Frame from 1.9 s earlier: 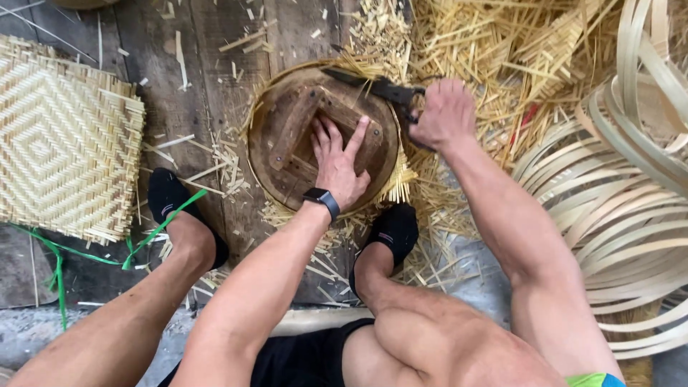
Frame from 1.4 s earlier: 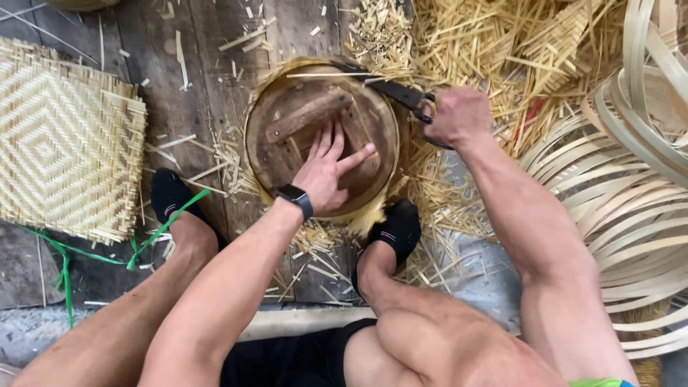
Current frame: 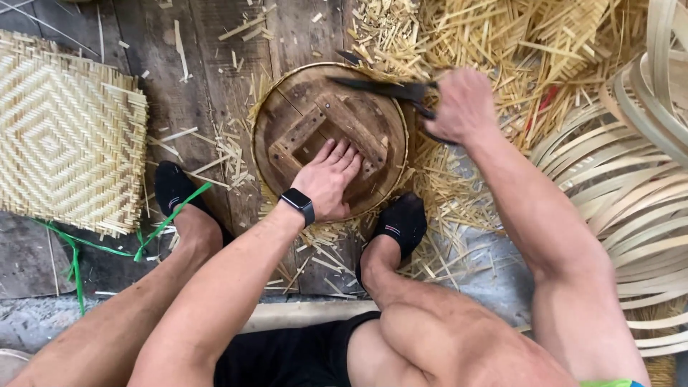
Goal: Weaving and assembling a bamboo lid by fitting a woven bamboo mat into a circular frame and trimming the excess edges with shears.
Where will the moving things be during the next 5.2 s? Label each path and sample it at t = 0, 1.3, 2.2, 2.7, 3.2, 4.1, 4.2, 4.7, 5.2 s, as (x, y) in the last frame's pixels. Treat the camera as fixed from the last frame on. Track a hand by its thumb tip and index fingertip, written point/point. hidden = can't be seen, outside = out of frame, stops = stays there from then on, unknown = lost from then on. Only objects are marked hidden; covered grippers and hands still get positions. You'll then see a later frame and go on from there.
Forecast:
black metal shears: (402, 91) (479, 76) (480, 81) (412, 106) (405, 89) (446, 102) (418, 107) (408, 97) (411, 95)
round wooden mold with square handle: (329, 142) (331, 142) (325, 133) (327, 135) (326, 135) (313, 143) (314, 145) (315, 139) (318, 141)
round woven bamboo lid: (329, 142) (332, 141) (325, 133) (327, 135) (326, 135) (314, 143) (314, 145) (315, 139) (318, 141)
left hand: (343, 210)/(356, 153) (394, 92)/(381, 82) (368, 161)/(347, 101) (372, 164)/(362, 107) (364, 172)/(367, 116) (365, 155)/(314, 125) (362, 165)/(327, 126) (349, 188)/(342, 129) (334, 197)/(353, 146)
right hand: (432, 119)/(457, 103) (407, 152)/(417, 138) (477, 138)/(493, 118) (437, 139)/(456, 126) (433, 115)/(454, 104) (463, 123)/(479, 121) (444, 131)/(463, 117) (428, 118)/(453, 115) (436, 116)/(454, 112)

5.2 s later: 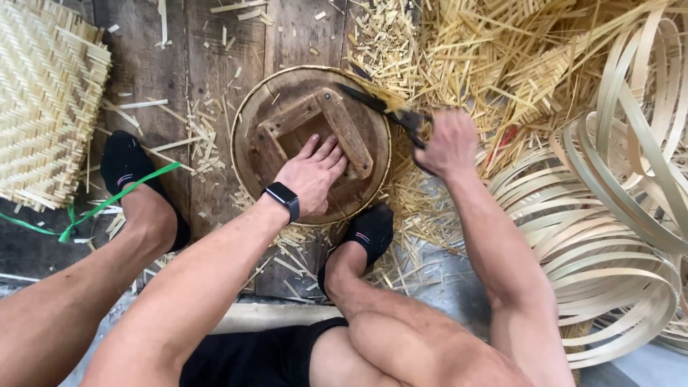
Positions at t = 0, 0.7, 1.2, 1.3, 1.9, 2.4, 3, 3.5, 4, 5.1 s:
black metal shears: (402, 114) (395, 110) (467, 113) (469, 117) (474, 123) stops
round wooden mold with square handle: (311, 144) (310, 148) (310, 151) (314, 155) (318, 152) (324, 150) (323, 135) (342, 126) (352, 142) (425, 208)
round woven bamboo lid: (311, 144) (310, 148) (310, 151) (313, 148) (315, 146) (324, 149) (323, 135) (343, 125) (362, 133) outside
left hand: (319, 203)/(344, 155) (306, 196)/(341, 175) (320, 189)/(324, 181) (345, 139)/(336, 144) (386, 114)/(367, 103) (333, 64)/(316, 69) (263, 151)/(250, 142) (304, 173)/(293, 171) (323, 152)/(318, 150) (341, 78)/(340, 77)
right hand: (420, 137)/(438, 136) (417, 134)/(438, 122) (466, 148)/(480, 148) (457, 152)/(489, 140) (396, 160)/(396, 160) (384, 180)/(389, 177) (390, 170)/(393, 165) (394, 164)/(396, 164) (392, 146)/(406, 131) (480, 223)/(464, 189)

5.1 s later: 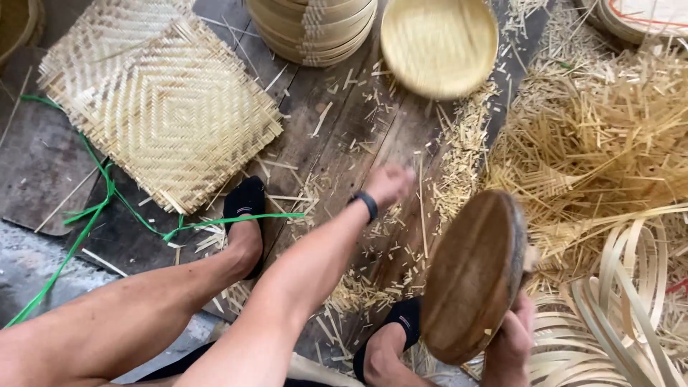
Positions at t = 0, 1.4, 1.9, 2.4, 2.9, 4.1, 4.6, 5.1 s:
round wooden mold with square handle: (475, 275) (388, 209) (371, 222) (371, 222) (371, 222) (371, 222) hidden hidden
square woven bamboo mat: (181, 118) (198, 67) (275, 89) (374, 212) (386, 203) (434, 234) (406, 199) (407, 218)
square woven bamboo mat: hidden hidden hidden (307, 106) (263, 113) (232, 143) stops
left hand: (411, 177)/(404, 178) (219, 127)/(211, 131) (270, 151)/(258, 147) (329, 258)/(337, 241) (221, 129)/(221, 125) (394, 285)/(399, 279) (325, 192)/(317, 180) (336, 196)/(315, 167)
right hand: (502, 308)/(490, 282) (423, 255)/(407, 258) (443, 264)/(430, 263) (414, 249)/(415, 250) (421, 254)/(426, 251) (377, 244)/(389, 220) (416, 244)/(437, 221) outside

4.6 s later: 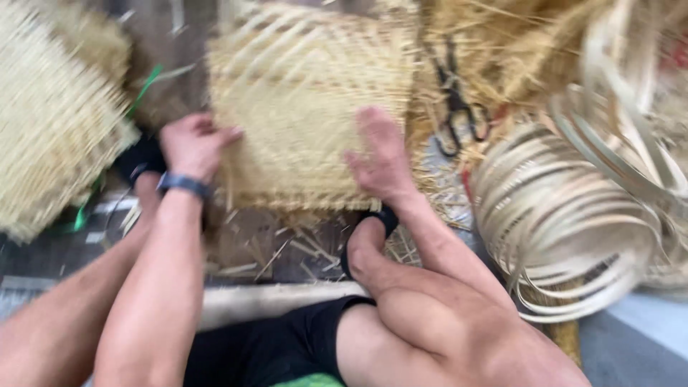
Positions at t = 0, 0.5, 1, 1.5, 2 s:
square woven bamboo mat: (310, 108) (330, 126) (330, 370) stops
thin bamboo hoop: hidden outside (537, 118) (424, 147) (428, 92)
left hand: (238, 132)/(222, 121) (251, 131)/(205, 107) (339, 59)/(383, 63) (290, 65)/(315, 113) (251, 36)/(278, 91)
right hand: (361, 148)/(372, 111) outside outside (579, 93)/(532, 108) (530, 149)/(591, 118)

